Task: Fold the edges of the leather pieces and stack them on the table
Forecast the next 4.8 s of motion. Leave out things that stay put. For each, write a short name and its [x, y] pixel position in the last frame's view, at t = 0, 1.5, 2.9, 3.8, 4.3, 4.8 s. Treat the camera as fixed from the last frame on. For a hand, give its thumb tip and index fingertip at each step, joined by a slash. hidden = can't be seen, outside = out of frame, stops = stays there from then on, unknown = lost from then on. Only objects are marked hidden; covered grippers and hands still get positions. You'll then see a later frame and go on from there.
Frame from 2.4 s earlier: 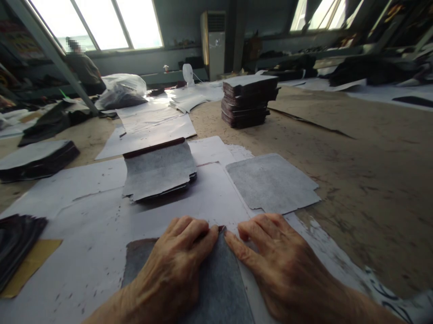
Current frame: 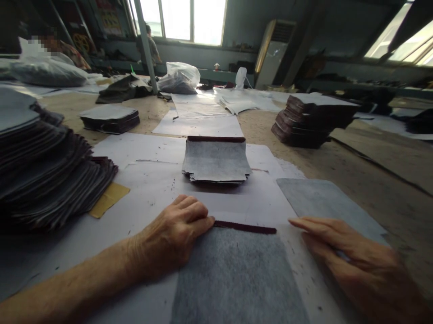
grey-backed leather piece: [237, 277] [216, 269] [209, 261] [209, 260] [230, 267] [221, 170]
left hand: [203, 221]/[217, 226] [181, 219]/[193, 220] [191, 235]/[198, 232] [204, 219]/[207, 227] [198, 210]/[197, 219] unknown
right hand: [311, 230]/[290, 221] [230, 233]/[209, 229] [224, 224]/[204, 226] [223, 226]/[218, 228] [277, 227]/[273, 239] [253, 136]/[252, 142]

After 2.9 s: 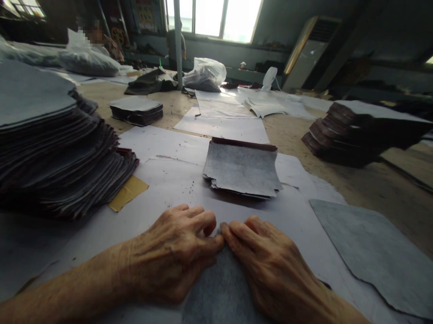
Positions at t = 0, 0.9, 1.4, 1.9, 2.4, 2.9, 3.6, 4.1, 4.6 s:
grey-backed leather piece: [227, 288] [228, 287] [254, 305] [250, 182] [240, 168] [249, 170] [243, 167] stops
grey-backed leather piece: [382, 252] [382, 252] [382, 252] [382, 252] [382, 252] [382, 252] [386, 251] [384, 306] [238, 278]
left hand: [209, 252]/[216, 250] [228, 240]/[229, 248] [224, 229]/[221, 237] unknown
right hand: [248, 247]/[224, 243] [247, 249]/[241, 250] [320, 269]/[310, 281] [295, 148]/[292, 155] [270, 148]/[271, 148] [272, 147]/[275, 145] [414, 315]/[404, 316] outside unknown

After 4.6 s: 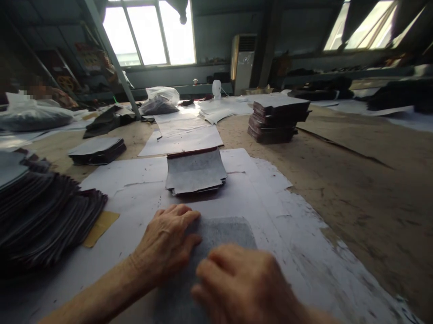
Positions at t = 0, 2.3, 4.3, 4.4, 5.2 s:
grey-backed leather piece: [206, 257] [221, 263] [179, 244] [177, 257] [177, 264]

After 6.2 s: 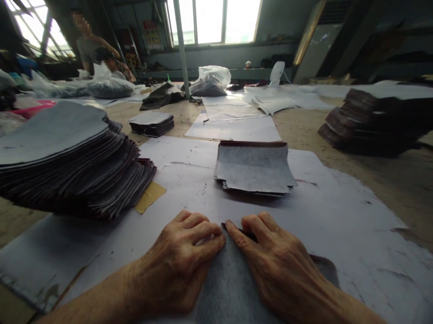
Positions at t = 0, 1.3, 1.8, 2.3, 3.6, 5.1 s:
grey-backed leather piece: [233, 286] hidden hidden [264, 300] outside outside
left hand: [211, 257]/[231, 246] [225, 237]/[231, 227] [227, 244]/[234, 229] [209, 242]/[226, 233] [311, 273]/[337, 275] [317, 283]/[350, 289]

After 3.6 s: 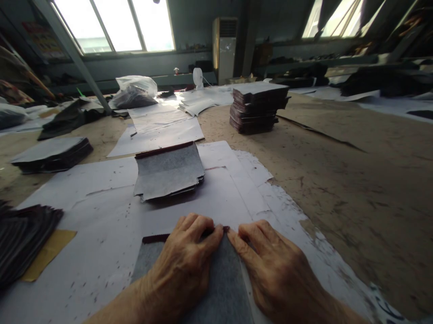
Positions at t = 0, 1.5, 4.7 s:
grey-backed leather piece: [213, 283] [219, 283] [208, 235]
left hand: [210, 241]/[228, 231] [212, 246]/[234, 237] [162, 224]/[168, 224]
right hand: [253, 249]/[229, 237] [255, 247]/[235, 250] [241, 205]/[249, 213]

